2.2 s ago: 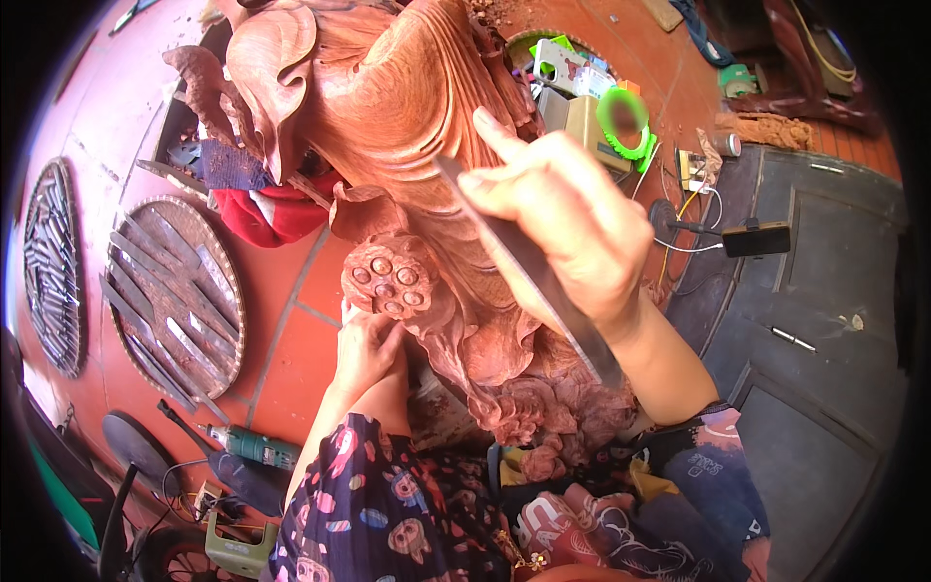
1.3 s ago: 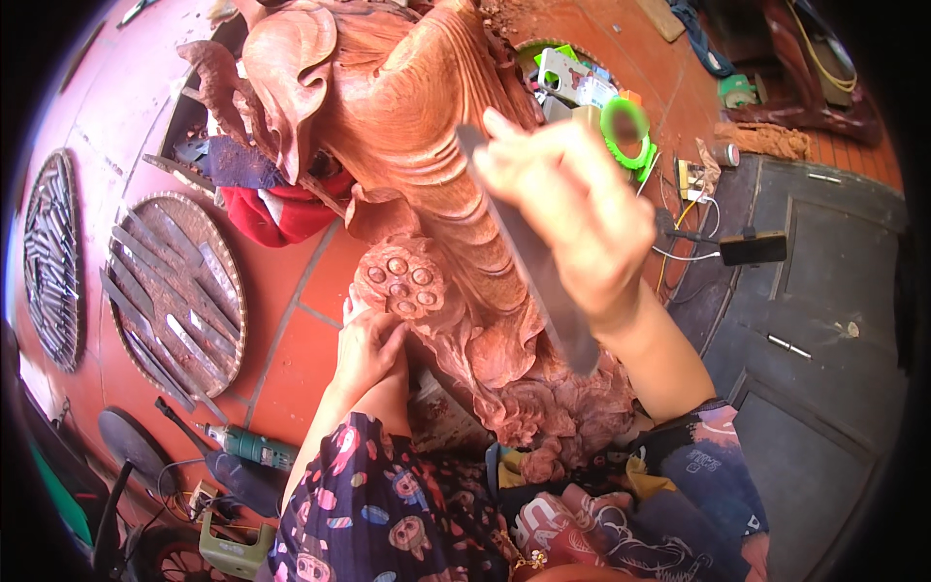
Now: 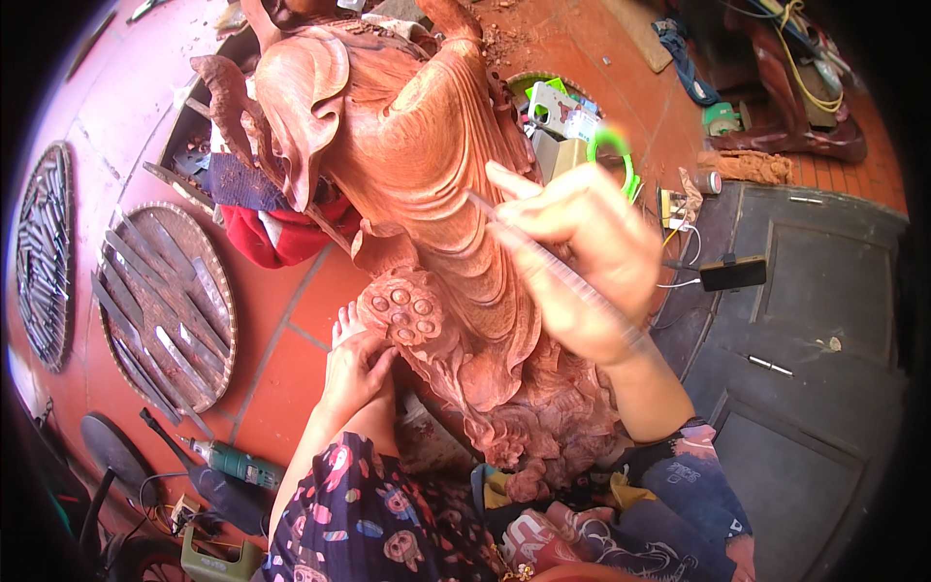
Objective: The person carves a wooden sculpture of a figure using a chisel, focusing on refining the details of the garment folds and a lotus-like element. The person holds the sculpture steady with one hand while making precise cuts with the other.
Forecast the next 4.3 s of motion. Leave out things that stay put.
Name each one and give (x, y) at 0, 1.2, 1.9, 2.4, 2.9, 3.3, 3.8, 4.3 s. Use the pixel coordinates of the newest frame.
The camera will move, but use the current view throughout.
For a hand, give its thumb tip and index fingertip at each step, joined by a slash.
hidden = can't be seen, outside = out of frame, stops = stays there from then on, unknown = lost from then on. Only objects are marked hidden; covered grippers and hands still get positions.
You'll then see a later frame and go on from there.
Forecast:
flat steel carving blade: (560, 271) (616, 255) (579, 270) (606, 224) (598, 208) (616, 174) (609, 157) (630, 158)
right hand: (502, 221)/(508, 225) (528, 228)/(547, 220) (486, 209)/(494, 213) (499, 182)/(511, 190) (490, 189)/(503, 186) (504, 171)/(518, 175) (503, 169)/(507, 175) (520, 162)/(526, 162)

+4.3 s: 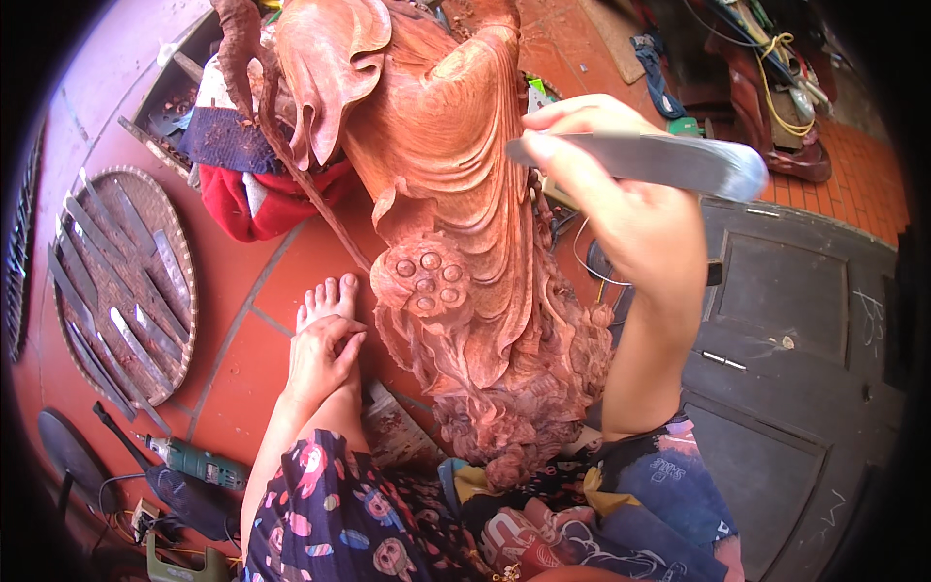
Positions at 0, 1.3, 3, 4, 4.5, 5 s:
flat steel carving blade: (636, 159) (622, 144) (556, 267) (539, 270) (570, 253) (567, 254)
right hand: (535, 150)/(537, 150) (514, 155)/(514, 148) (486, 227)/(490, 213) (468, 233)/(480, 213) (481, 218)/(502, 197) (476, 212)/(487, 194)

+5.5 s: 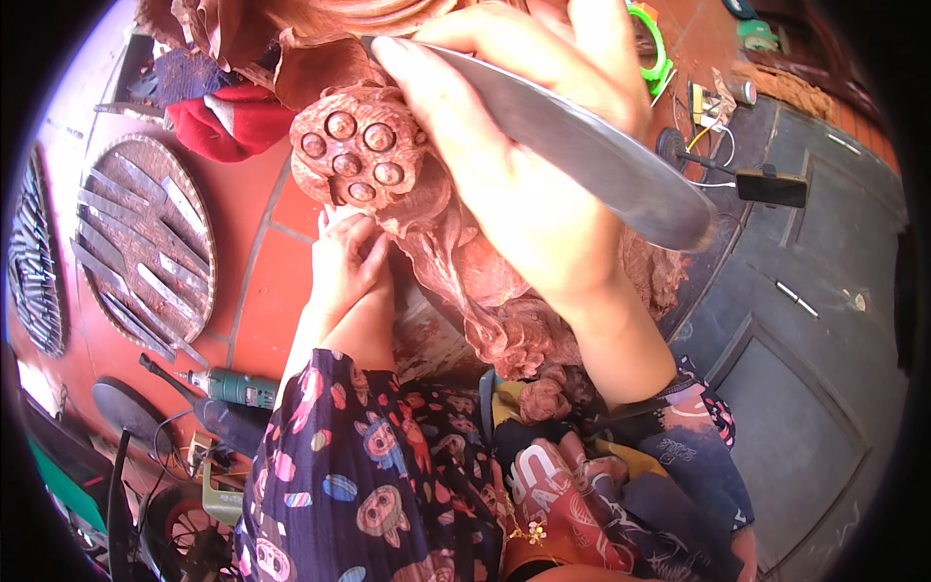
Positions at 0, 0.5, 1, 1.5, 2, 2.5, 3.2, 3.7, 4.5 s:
flat steel carving blade: (541, 125) (641, 82) (618, 86) (618, 72) (619, 81) (625, 69) outside outside (701, 22)
left hand: (386, 238)/(377, 237) (393, 235)/(385, 233) (390, 236)/(383, 234) (390, 237)/(382, 236) (385, 239)/(371, 241) (383, 239)/(373, 240) (378, 251)/(372, 238) (363, 253)/(353, 246) (380, 242)/(367, 243)
right hand: (434, 41)/(449, 26) (482, 33)/(498, 29) (480, 23)/(493, 32) (506, 26)/(492, 17) (471, 40)/(487, 26) (472, 28)/(500, 13) outside outside outside

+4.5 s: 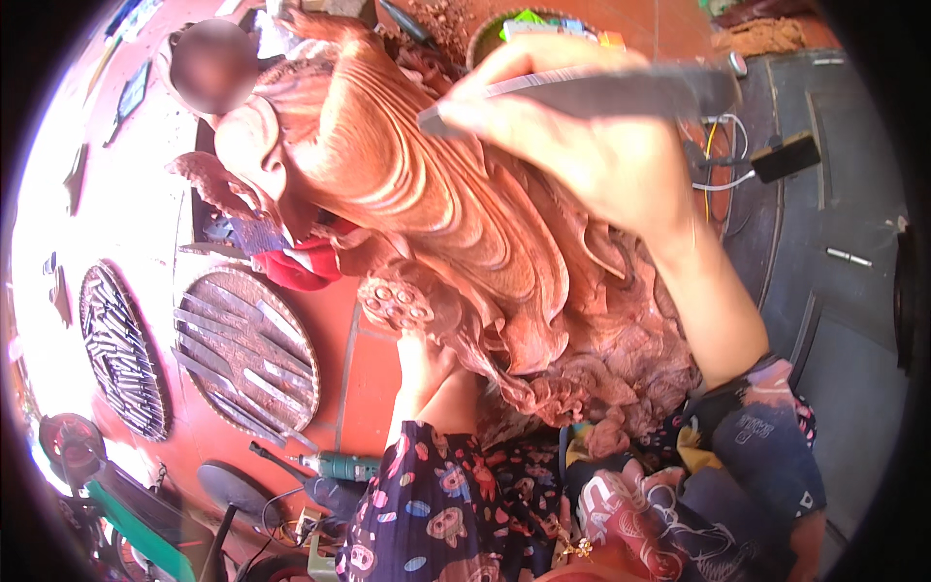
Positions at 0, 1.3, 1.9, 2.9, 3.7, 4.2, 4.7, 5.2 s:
flat steel carving blade: (579, 96) (569, 148) (546, 259) (566, 158) (581, 179) (557, 188) (555, 208) (583, 179)
left hand: (453, 331)/(442, 335) (457, 328)/(453, 325) (456, 328)/(445, 331) (458, 330)/(448, 330) (457, 320)/(446, 324) (467, 329)/(462, 317) (431, 331)/(428, 316) (438, 406)/(431, 380)
right hand: (467, 113)/(467, 106) (497, 192)/(477, 161) (462, 227)/(467, 210) (479, 203)/(474, 173) (490, 183)/(488, 171) (480, 202)/(468, 188) (471, 210)/(474, 201) (476, 192)/(473, 177)

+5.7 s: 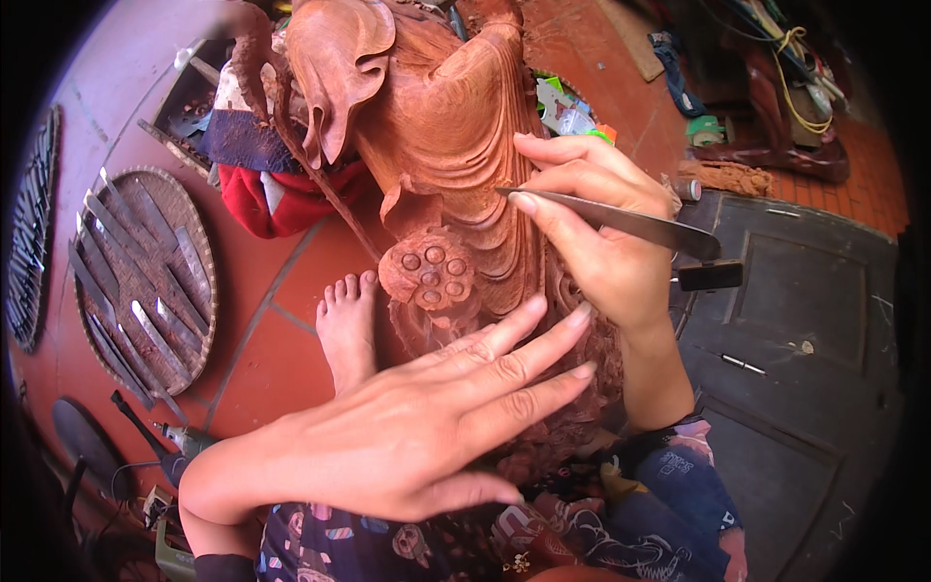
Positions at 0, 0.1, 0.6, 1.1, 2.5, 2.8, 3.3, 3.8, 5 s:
flat steel carving blade: (608, 215) (604, 246) (615, 176) (612, 198) (585, 239) (602, 217) (587, 238) stops
left hand: (518, 500)/(590, 375) (481, 479)/(536, 419) (474, 442)/(506, 421) (481, 412)/(513, 393) (485, 415)/(513, 391) (483, 416)/(506, 390) (482, 412)/(506, 387) (480, 411)/(506, 385) (475, 417)/(497, 392)
right hand: (524, 210)/(523, 187) (514, 226)/(512, 203) (517, 186)/(529, 169) (522, 195)/(530, 180) (507, 218)/(525, 191) (506, 199)/(522, 177) (509, 215)/(526, 191) (497, 193)/(511, 172) (503, 193)/(516, 183)

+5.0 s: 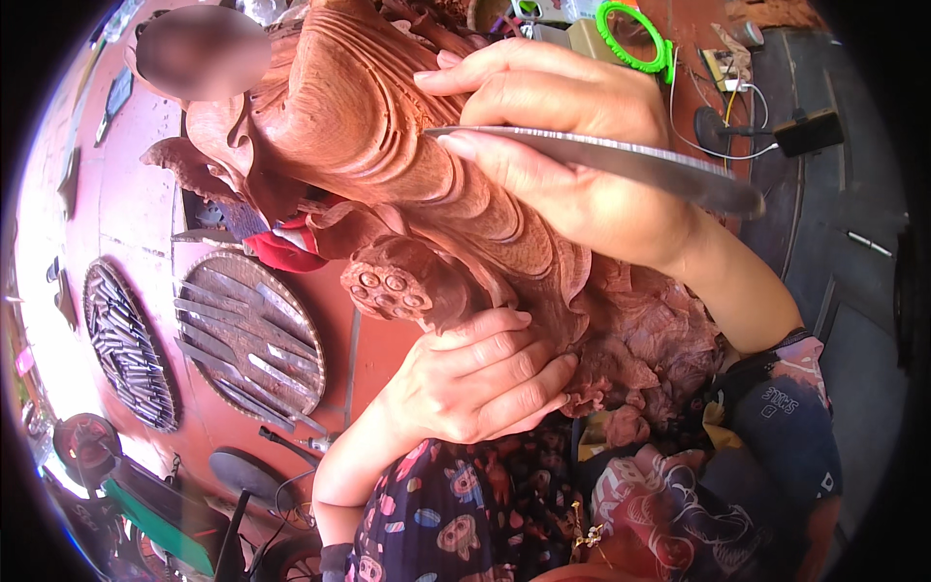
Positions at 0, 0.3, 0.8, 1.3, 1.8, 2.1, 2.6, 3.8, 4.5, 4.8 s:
flat steel carving blade: (596, 154) (592, 164) (599, 150) (596, 144) (596, 143) (587, 150) (603, 137) (604, 133) (589, 49) (619, 65)
left hand: (551, 388)/(566, 359) (549, 388)/(564, 358) (551, 385)/(567, 355) (555, 383)/(572, 356) (559, 380)/(573, 353) (560, 381)/(573, 353) (560, 379)/(572, 356) (463, 377)/(449, 367) (559, 382)/(540, 343) (557, 378)/(539, 342)
right hand: (451, 151)/(459, 132) (454, 185)/(461, 158) (464, 152)/(470, 135) (469, 159)/(477, 137) (477, 156)/(473, 135) (478, 165)/(473, 140) (489, 174)/(484, 146) (500, 131)/(500, 117) (479, 80)/(463, 68) (507, 104)/(491, 52)

